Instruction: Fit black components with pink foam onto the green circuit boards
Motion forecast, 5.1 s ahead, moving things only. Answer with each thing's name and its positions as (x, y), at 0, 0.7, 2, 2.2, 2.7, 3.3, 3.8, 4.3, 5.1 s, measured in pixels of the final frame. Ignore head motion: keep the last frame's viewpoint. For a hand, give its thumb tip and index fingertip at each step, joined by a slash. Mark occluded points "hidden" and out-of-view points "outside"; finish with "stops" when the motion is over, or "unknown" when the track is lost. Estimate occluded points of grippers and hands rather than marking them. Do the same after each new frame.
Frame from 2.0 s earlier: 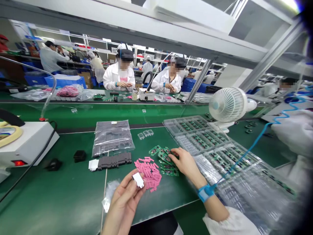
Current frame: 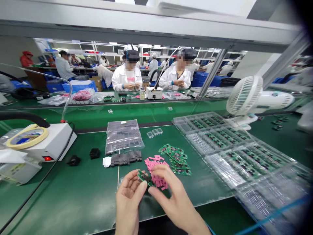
green circuit board: (146, 178) (146, 181) (144, 121) (147, 114) (152, 112) (147, 111) stops
black rectangular component: hidden hidden hidden hidden hidden (92, 151) (111, 171) (123, 181) (124, 182)
left hand: (145, 180)/(138, 171) (150, 184)/(147, 182) (125, 153)/(130, 148) (120, 155)/(125, 150) unknown
right hand: (150, 186)/(150, 178) (152, 186)/(151, 187) (148, 123)/(149, 122) (149, 114)/(149, 112) (155, 113)/(155, 111) (156, 135)/(153, 134) (135, 173)/(133, 178) (128, 180)/(125, 187) (127, 182)/(125, 190)

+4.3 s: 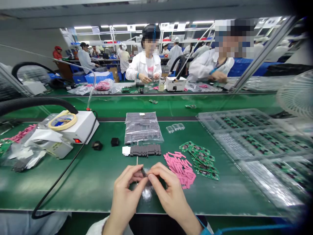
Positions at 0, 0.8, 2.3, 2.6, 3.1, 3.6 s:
black rectangular component: (145, 174) (145, 175) (151, 183) (154, 183) (154, 183) (152, 185)
left hand: (146, 177)/(145, 168) (146, 177)/(145, 168) (150, 182)/(143, 174) (148, 179)/(147, 180) (149, 179)/(148, 180) (148, 177)/(144, 186)
right hand: (150, 174)/(147, 181) (149, 176)/(146, 183) (149, 189)/(145, 177) (151, 191)/(149, 175) (150, 192)/(149, 176) (149, 194)/(147, 180)

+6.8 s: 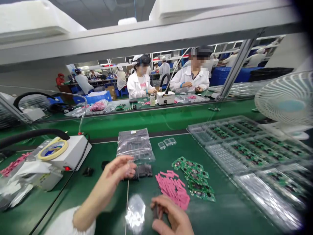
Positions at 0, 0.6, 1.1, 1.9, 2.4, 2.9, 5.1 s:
black rectangular component: (156, 211) (151, 216) (148, 211) (158, 218) (159, 218) (149, 211) outside
clear plastic frame: (130, 166) (147, 217) (147, 211) (157, 218) (158, 218) (149, 211) outside
pink foam strip: hidden hidden hidden (174, 179) (158, 206) (149, 201) (123, 228)
left hand: (130, 163)/(133, 159) (146, 213)/(148, 204) (148, 208)/(150, 200) (155, 213)/(159, 203) (158, 213)/(161, 201) (146, 207)/(151, 198) (118, 233)/(127, 223)
right hand: (153, 221)/(151, 203) (146, 224)/(144, 208) (172, 183)/(169, 188) (177, 178)/(178, 187) (163, 203)/(165, 214) (155, 179)/(152, 177) (145, 208)/(143, 220)

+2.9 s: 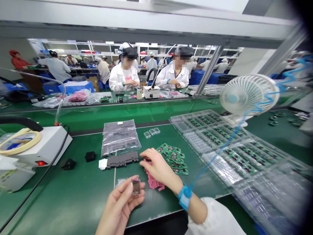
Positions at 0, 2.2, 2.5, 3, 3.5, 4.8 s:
black rectangular component: (136, 187) (113, 215) (100, 215) (129, 212) (131, 212) (133, 201)
clear plastic frame: (136, 187) (113, 216) (100, 216) (129, 212) (131, 212) (133, 201)
pink foam strip: (136, 180) (112, 206) (99, 206) (128, 201) (129, 201) (131, 193)
small white backing sheet: hidden (122, 209) (112, 207) (139, 212) (141, 214) (151, 179)
left hand: (134, 183)/(138, 177) (107, 210)/(115, 202) (98, 208)/(108, 203) (128, 203)/(134, 200) (131, 203)/(135, 203) (130, 196)/(139, 195)
right hand: (141, 162)/(139, 160) (132, 186)/(131, 195) (125, 194)/(121, 203) (129, 196)/(129, 204) (131, 198)/(128, 206) (151, 187)/(150, 169)

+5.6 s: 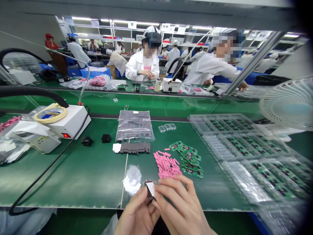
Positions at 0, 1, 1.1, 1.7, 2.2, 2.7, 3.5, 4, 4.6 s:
black rectangular component: (148, 193) (157, 180) (155, 176) (155, 175) (153, 183) (155, 183) (156, 183) (155, 187) (166, 188)
clear plastic frame: (148, 194) (157, 182) (155, 177) (155, 176) (153, 184) (154, 184) (156, 183) (155, 187) (166, 188)
pink foam strip: hidden hidden hidden hidden hidden hidden (153, 178) (154, 185) (167, 185)
small white backing sheet: (151, 189) (159, 181) (156, 177) (156, 174) hidden hidden hidden hidden hidden
green circuit board: hidden hidden hidden (177, 146) (159, 175) (161, 181) (160, 181) (158, 181) (166, 181)
left hand: (148, 187)/(151, 183) (155, 180)/(154, 171) (154, 174)/(154, 166) (154, 172)/(155, 165) (152, 173)/(152, 169) (152, 176)/(152, 169) (157, 183)/(151, 171) (157, 187)/(155, 182) (162, 191)/(163, 187)
right hand: (163, 196)/(153, 198) (168, 188)/(160, 183) (178, 163)/(173, 161) (192, 151)/(181, 146) (170, 187)/(165, 186) (174, 196)/(167, 195) (162, 186)/(158, 185) (161, 190)/(159, 192) (170, 191)/(167, 189)

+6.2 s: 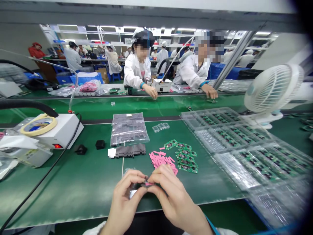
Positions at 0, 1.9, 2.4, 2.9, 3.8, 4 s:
green circuit board: (146, 180) (120, 103) stops
black rectangular component: hidden hidden hidden (96, 140) (130, 174) (130, 175)
left hand: (146, 186)/(146, 186) (114, 107)/(112, 106) (104, 140)/(104, 140) (101, 134)/(99, 136) (132, 180)/(132, 170) (131, 179)/(131, 168)

